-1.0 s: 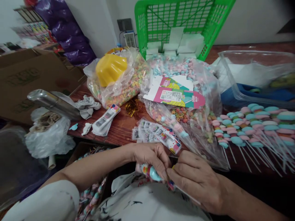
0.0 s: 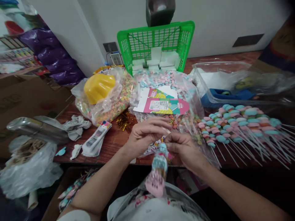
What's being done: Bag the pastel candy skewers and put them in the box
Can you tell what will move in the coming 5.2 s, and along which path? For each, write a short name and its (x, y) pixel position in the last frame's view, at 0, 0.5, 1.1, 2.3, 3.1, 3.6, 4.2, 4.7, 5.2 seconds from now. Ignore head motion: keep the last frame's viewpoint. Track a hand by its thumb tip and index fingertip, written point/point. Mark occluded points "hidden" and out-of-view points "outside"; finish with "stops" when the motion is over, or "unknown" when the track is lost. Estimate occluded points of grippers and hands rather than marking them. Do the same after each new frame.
bagged pastel candy skewer: (159, 165) (136, 157) hidden hidden hidden hidden hidden hidden hidden
pastel candy skewer: hidden hidden hidden hidden hidden (217, 145) (180, 139) (176, 141) (171, 146)
clear printed candy bag: hidden hidden hidden (157, 144) (158, 145) (157, 148) (157, 148) (157, 149) (157, 151)
left hand: (164, 134)/(167, 132) (137, 161)/(141, 156) (85, 203)/(88, 204) (154, 144)/(156, 146) (155, 137)/(157, 140) (155, 142)/(155, 144) (152, 141)/(152, 143) (152, 141)/(152, 144) (154, 144)/(156, 145)
right hand: (163, 148)/(168, 153) (141, 154)/(145, 159) (150, 193)/(145, 195) (224, 148)/(223, 148) unknown

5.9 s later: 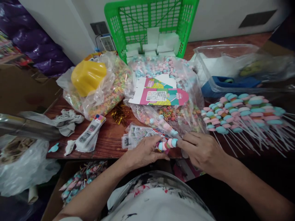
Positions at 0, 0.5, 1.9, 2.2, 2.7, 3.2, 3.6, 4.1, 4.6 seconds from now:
pastel candy skewer: (165, 145) (167, 149) (161, 152) (158, 155) (158, 162) (157, 158) (156, 157) (160, 160) (155, 162)
clear printed candy bag: (158, 148) (160, 152) (159, 154) (155, 156) (157, 162) (156, 159) (154, 157) (156, 160) (155, 162)
left hand: (169, 159)/(165, 148) (160, 157)/(165, 150) (168, 165)/(163, 159) (166, 173)/(159, 162) (159, 184)/(159, 168) (168, 184)/(159, 167) (158, 180)/(159, 164) (161, 178)/(157, 169) (167, 184)/(163, 169)
right hand: (186, 143)/(179, 147) (186, 148)/(186, 156) (180, 152)/(177, 159) (175, 157)/(170, 162) (179, 170)/(171, 175) (171, 162)/(164, 164) (177, 164)/(169, 164) (184, 169)/(178, 171) (177, 169)/(168, 168)

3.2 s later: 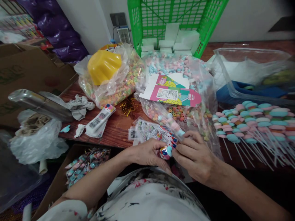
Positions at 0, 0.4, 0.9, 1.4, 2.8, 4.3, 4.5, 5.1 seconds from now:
pastel candy skewer: (164, 152) (164, 151) (167, 155) (162, 155) (160, 147) (161, 156) (161, 159) (164, 155)
clear printed candy bag: (163, 153) (162, 151) (163, 154) (162, 155) (160, 148) (161, 156) (161, 159) (164, 155)
left hand: (174, 178)/(165, 161) (165, 172)/(165, 158) (167, 171)/(162, 162) (173, 178)/(169, 164) (161, 124)/(170, 153) (165, 140)/(175, 142) (167, 141)/(175, 145) (166, 149)/(169, 147)
right hand: (179, 158)/(171, 159) (185, 161)/(177, 159) (193, 167)/(185, 168) (185, 166)/(175, 164) (171, 142)/(168, 134) (172, 147)/(166, 142) (168, 155)/(165, 158) (171, 152)/(173, 154)

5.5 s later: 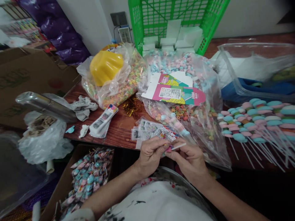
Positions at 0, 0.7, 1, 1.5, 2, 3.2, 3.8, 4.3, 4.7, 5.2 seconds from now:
pastel candy skewer: (165, 151) (156, 157) (159, 172) (161, 163) (157, 169) (168, 149) (164, 151) (157, 158) (152, 148) (132, 143)
clear printed candy bag: (165, 151) (156, 157) (159, 172) (161, 163) (157, 169) (168, 149) (164, 151) (157, 158) (152, 148) (132, 143)
left hand: (169, 146)/(173, 147) (162, 148)/(160, 157) (163, 154)/(158, 168) (168, 155)/(165, 163) (159, 168)/(155, 179) (176, 130)/(173, 140) (172, 139)/(171, 147) (171, 149)/(167, 157) (164, 139)/(162, 146) (147, 142)/(149, 150)
right hand: (168, 151)/(170, 155) (165, 149)/(162, 151) (167, 153)/(166, 156) (167, 148)/(172, 150) (158, 156)/(157, 139) (174, 134)/(174, 132) (179, 131)/(176, 133) unknown

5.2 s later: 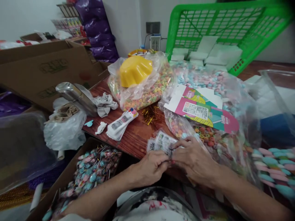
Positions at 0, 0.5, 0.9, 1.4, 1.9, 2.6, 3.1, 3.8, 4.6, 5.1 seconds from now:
pastel candy skewer: (153, 158) (134, 147) (136, 145) (133, 146) (128, 148) (167, 151) (180, 172) (183, 196) (199, 140) (204, 192)
clear printed candy bag: (153, 158) (134, 147) (136, 145) (133, 146) (128, 148) (167, 151) (180, 172) (183, 196) (199, 140) (204, 192)
gold twist tie: hidden hidden hidden hidden hidden (168, 138) (189, 158) (203, 154) (223, 148) (210, 160)
left hand: (171, 163)/(171, 171) (138, 135)/(140, 138) (141, 132)/(142, 135) (138, 134)/(138, 135) (134, 134)/(135, 136) (173, 144)/(173, 146) (196, 170)/(190, 172) outside/(206, 210) (214, 160)/(222, 154) (196, 195)/(205, 181)
right hand: (176, 155)/(176, 162) (159, 127)/(158, 129) (165, 120)/(162, 118) (165, 123)/(161, 123) (149, 128)/(147, 130) (177, 146)/(176, 138) (191, 167)/(191, 170) (206, 212)/(198, 208) (235, 156)/(231, 162) (223, 167)/(216, 171)

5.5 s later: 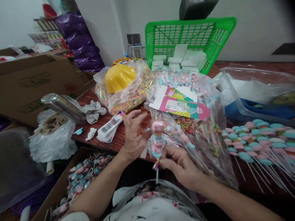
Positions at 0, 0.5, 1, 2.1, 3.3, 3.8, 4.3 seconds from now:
pastel candy skewer: (157, 142) (108, 163) hidden hidden hidden hidden hidden
clear printed candy bag: (157, 142) (108, 163) hidden hidden hidden hidden hidden
left hand: (153, 131)/(149, 117) (115, 175)/(120, 162) (149, 162)/(154, 159) (170, 145)/(172, 148) (171, 145)/(172, 149) (166, 145)/(167, 148) (165, 143)/(166, 145)
right hand: (160, 159)/(161, 165) (125, 170)/(124, 167) (175, 177)/(164, 168) outside (268, 177)/(257, 175) unknown

